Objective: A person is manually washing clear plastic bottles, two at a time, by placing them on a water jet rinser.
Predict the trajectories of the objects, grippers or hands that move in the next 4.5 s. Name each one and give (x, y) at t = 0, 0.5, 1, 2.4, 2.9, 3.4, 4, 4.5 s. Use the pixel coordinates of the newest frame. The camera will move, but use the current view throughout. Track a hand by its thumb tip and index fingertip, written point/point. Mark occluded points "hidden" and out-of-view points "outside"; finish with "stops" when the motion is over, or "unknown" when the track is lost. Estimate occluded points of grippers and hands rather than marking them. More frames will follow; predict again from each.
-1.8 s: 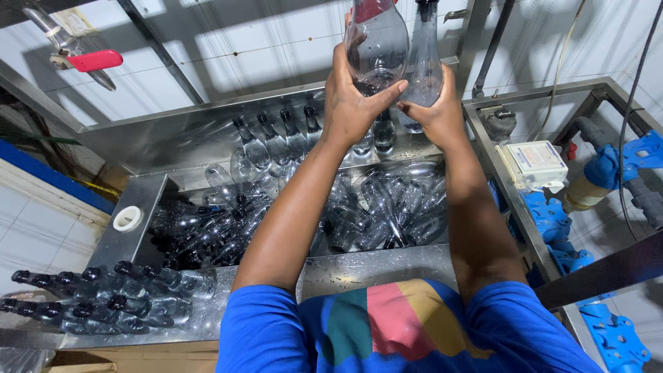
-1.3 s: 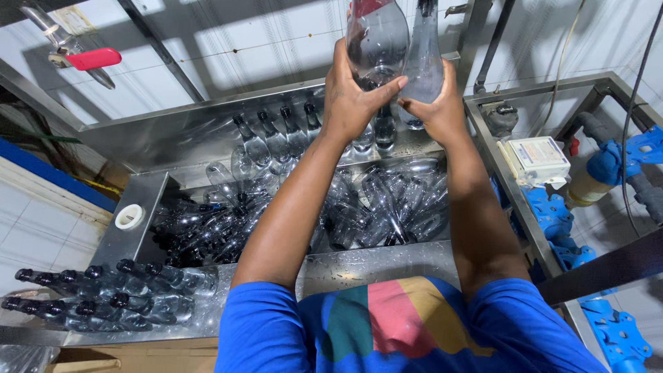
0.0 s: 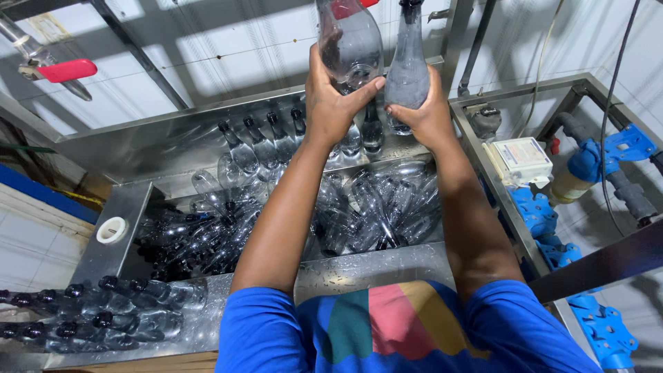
clear plastic bottle with black neck: (408, 64) (409, 62) (408, 64) (439, 86) hidden hidden hidden hidden
clear plastic bottle with black neck: (349, 44) (310, 77) (350, 104) (391, 76) (411, 70) (410, 79) (413, 102) (414, 88)
clear plastic bottle with black neck: hidden hidden hidden hidden hidden hidden (238, 235) (265, 225)
left hand: (384, 80)/(337, 40) (352, 131)/(293, 95) (371, 134)/(336, 108) (409, 112)/(374, 82) (421, 115)/(395, 77) (412, 121)/(393, 82) (214, 230)/(230, 242) (246, 210)/(249, 213)
right hand: (382, 108)/(412, 63) (379, 106)/(417, 62) (376, 116)/(412, 60) (413, 117)/(446, 72) (425, 87)/(444, 48) (413, 101)/(420, 77) (400, 118)/(424, 72) (396, 122)/(422, 73)

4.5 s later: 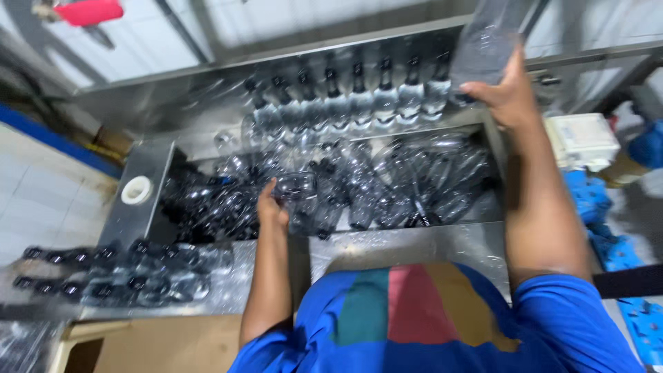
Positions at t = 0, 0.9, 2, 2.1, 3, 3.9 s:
clear plastic bottle with black neck: (485, 47) (484, 30) (483, 29) (481, 30) (505, 42) (520, 45)
clear plastic bottle with black neck: (295, 190) (399, 129) (408, 108) (409, 106) (446, 36) (465, 24)
left hand: (277, 174)/(279, 177) (400, 108)/(405, 112) (438, 144)/(406, 112) (439, 142)/(406, 109) (461, 80)/(432, 23) (482, 73)/(446, 19)
right hand: (457, 87)/(498, 28) (444, 87)/(481, 47) (440, 81)/(479, 37) (443, 81)/(483, 36) (467, 96)/(514, 49) (481, 88)/(531, 39)

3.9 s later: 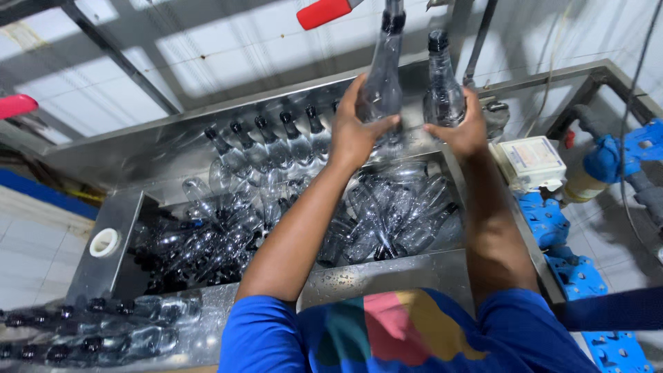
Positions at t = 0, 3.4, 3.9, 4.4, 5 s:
clear plastic bottle with black neck: (381, 78) hidden hidden (413, 131) (390, 72)
clear plastic bottle with black neck: hidden (196, 248) (206, 235) (218, 231) (299, 169)
left hand: (404, 120)/(365, 73) (233, 264)/(197, 250) (248, 256)/(205, 238) (253, 256)/(217, 231) (323, 203)/(305, 169)

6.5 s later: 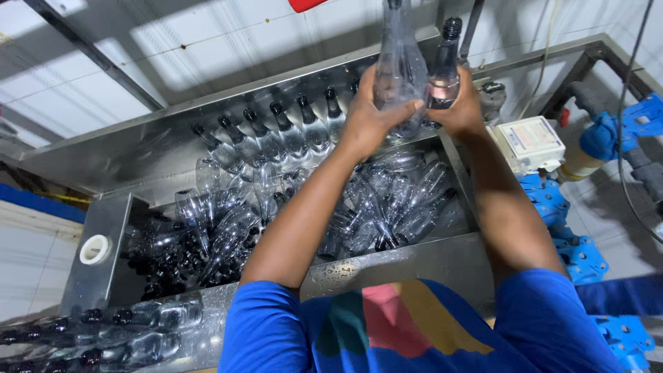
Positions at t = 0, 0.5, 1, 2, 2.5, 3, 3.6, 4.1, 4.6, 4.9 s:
clear plastic bottle with black neck: (444, 73) (435, 79) (435, 85) stops
clear plastic bottle with black neck: (399, 70) (395, 70) (397, 82) (392, 97) (399, 73) (395, 71) (397, 64) (394, 66) stops
clear plastic bottle with black neck: hidden hidden hidden hidden hidden (496, 88) (378, 130) (373, 144) (346, 123) (345, 98)
left hand: (419, 106)/(386, 67) (407, 125)/(377, 76) (410, 137)/(379, 80) (398, 116)/(372, 74) (420, 103)/(388, 63) (408, 111)/(375, 62) (388, 128)/(386, 100) (388, 132)/(371, 78) (343, 100)/(345, 97) (360, 85)/(349, 60)
right hand: (408, 108)/(443, 56) (421, 74)/(428, 83) (428, 71)/(423, 66) (395, 103)/(399, 71) (403, 160)/(402, 143) (454, 140)/(479, 106) (382, 186)/(403, 116) (376, 57)/(383, 39) (375, 51)/(377, 26) (375, 50)/(383, 26)

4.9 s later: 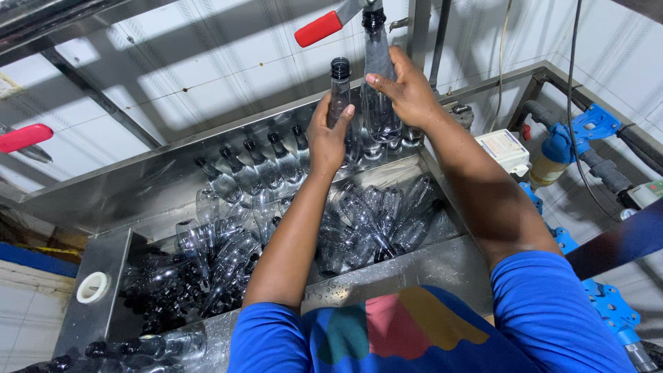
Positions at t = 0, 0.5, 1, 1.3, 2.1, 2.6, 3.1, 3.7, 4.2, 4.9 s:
clear plastic bottle with black neck: (379, 88) (411, 95) (399, 88) (410, 102) (413, 150) (413, 160) stops
clear plastic bottle with black neck: (342, 116) (363, 95) (350, 97) (369, 92) (381, 94) (381, 99) (386, 94) (380, 80) (379, 87) (376, 91)
clear plastic bottle with black neck: hidden hidden hidden hidden hidden hidden (450, 149) (374, 122) (358, 139) (331, 149)
left hand: (354, 104)/(343, 86) (382, 84)/(365, 63) (369, 88)/(350, 66) (388, 70)/(363, 50) (392, 72)/(366, 46) (393, 70)/(367, 37) (392, 67)/(375, 40) (376, 81)/(382, 69) (363, 108)/(366, 77) (334, 121)/(323, 128)
right hand: (365, 76)/(368, 59) (397, 99)/(405, 74) (381, 91)/(387, 73) (388, 99)/(399, 81) (404, 150)/(420, 129) (412, 195)/(396, 184) (452, 181)/(462, 140) (380, 107)/(388, 100) (364, 112)/(372, 76) (362, 110)/(377, 70)

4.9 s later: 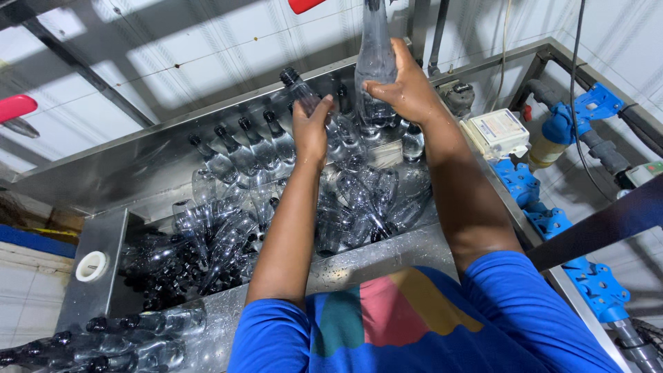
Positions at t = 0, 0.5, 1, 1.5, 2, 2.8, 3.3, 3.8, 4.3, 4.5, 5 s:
clear plastic bottle with black neck: (376, 64) (376, 61) (377, 52) (396, 64) (410, 56) (431, 103) (422, 142) (422, 148) stops
clear plastic bottle with black neck: (329, 124) (337, 104) (342, 88) (347, 67) (350, 67) (385, 72) (382, 69) (382, 75) (383, 77) (375, 83) (387, 74)
clear plastic bottle with black neck: (412, 210) (412, 210) (412, 210) (412, 210) (412, 210) (412, 210) (412, 210) (414, 200) (454, 142) (403, 98) (377, 112)
left hand: (333, 95)/(321, 102) (351, 87)/(337, 76) (357, 79)/(338, 62) (367, 58)/(344, 42) (372, 56)/(348, 37) (395, 26)/(373, 5) (390, 29)/(378, 6) (391, 32)/(375, 7) (386, 38)/(369, 32) (343, 46)/(400, 48) (389, 52)/(397, 70)
right hand: (361, 84)/(377, 41) (352, 96)/(375, 45) (354, 90)/(376, 36) (379, 105)/(401, 57) (388, 98)/(411, 45) (404, 131)/(427, 95) (398, 157)/(423, 131) (405, 190)/(441, 179) (434, 160)/(462, 133) (405, 135)/(419, 91) (409, 143)/(404, 147)

